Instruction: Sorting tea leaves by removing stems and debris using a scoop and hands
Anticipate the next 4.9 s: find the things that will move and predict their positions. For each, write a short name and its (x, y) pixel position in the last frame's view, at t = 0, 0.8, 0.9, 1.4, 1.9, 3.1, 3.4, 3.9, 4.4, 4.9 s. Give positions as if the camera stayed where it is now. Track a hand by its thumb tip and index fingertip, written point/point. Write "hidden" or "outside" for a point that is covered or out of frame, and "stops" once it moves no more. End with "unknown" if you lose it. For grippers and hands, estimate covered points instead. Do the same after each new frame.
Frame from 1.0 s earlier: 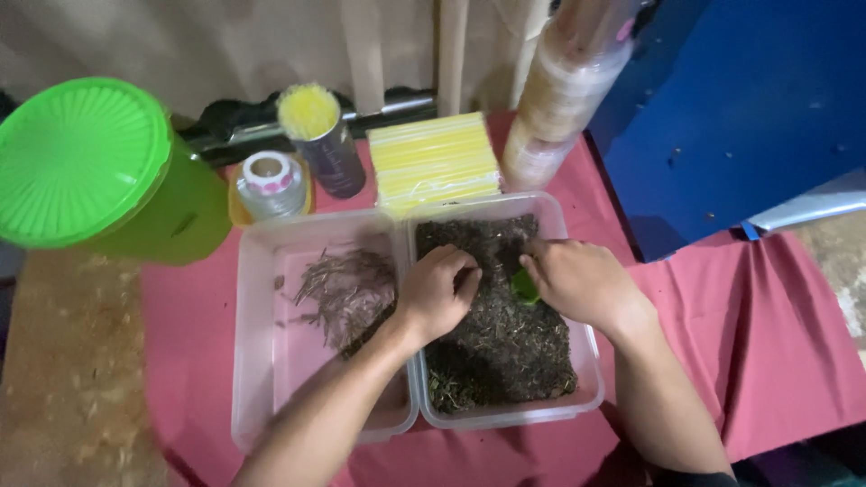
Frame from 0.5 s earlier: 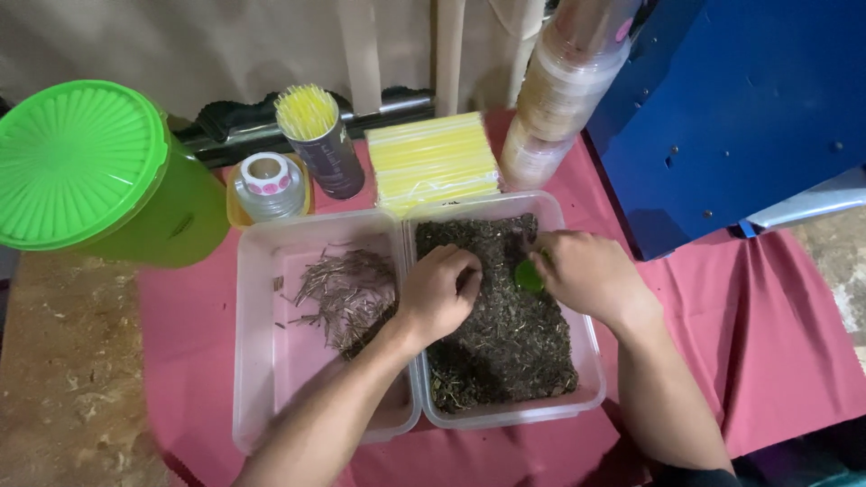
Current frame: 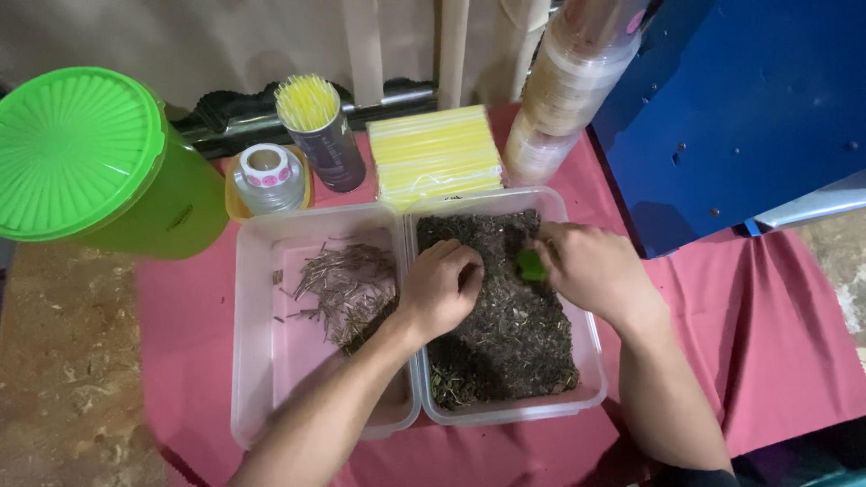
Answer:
small green plastic scoop: (530, 264) (529, 277) (519, 271) (533, 289) (545, 305) (497, 259) (502, 264) (512, 293) (522, 221) (530, 277)
left hand: (480, 268)/(477, 267) (474, 252)/(476, 255) (464, 247)/(471, 248) (464, 301)/(463, 297) (444, 283)/(457, 279) (447, 279)/(454, 257) (461, 292)/(458, 267) (468, 299)/(464, 282) stops
right hand: (543, 250)/(543, 251) (534, 255)/(540, 261) (535, 257)/(530, 261) (553, 280)/(561, 279) (540, 321)/(556, 328) (512, 254)/(518, 250) (521, 262)/(519, 256) (521, 275)/(519, 269) (537, 219)/(532, 214) (540, 247)/(545, 258)

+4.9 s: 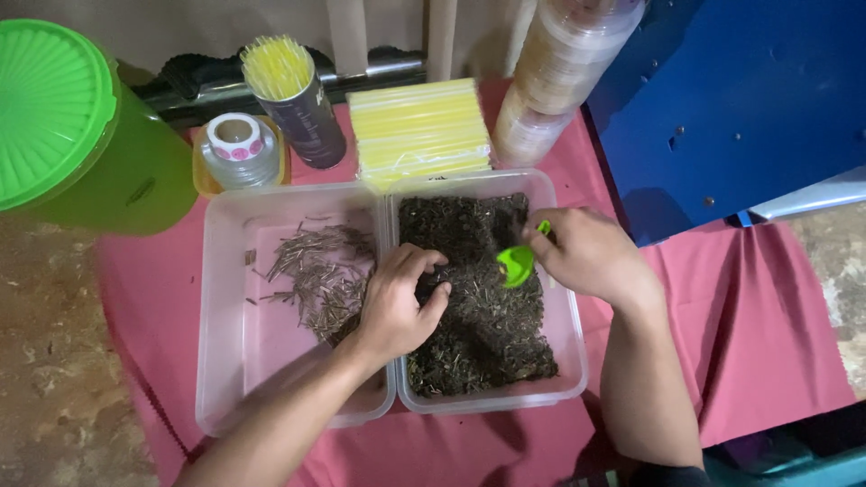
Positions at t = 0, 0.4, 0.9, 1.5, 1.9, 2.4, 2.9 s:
small green plastic scoop: (516, 264) (514, 254) (516, 229) (522, 250) (495, 250) (499, 237) (508, 215)
left hand: (446, 285)/(445, 263) (446, 285)/(446, 263) (443, 284)/(444, 266) (441, 284)/(442, 263) (443, 285)/(444, 265) (443, 283)/(444, 262) (444, 251)/(444, 223)
right hand: (527, 232)/(532, 245) (521, 234)/(515, 238) (533, 217)/(529, 218) (537, 231)/(540, 241) (506, 232)/(503, 248) (517, 213)/(511, 222) (528, 198)/(527, 206)

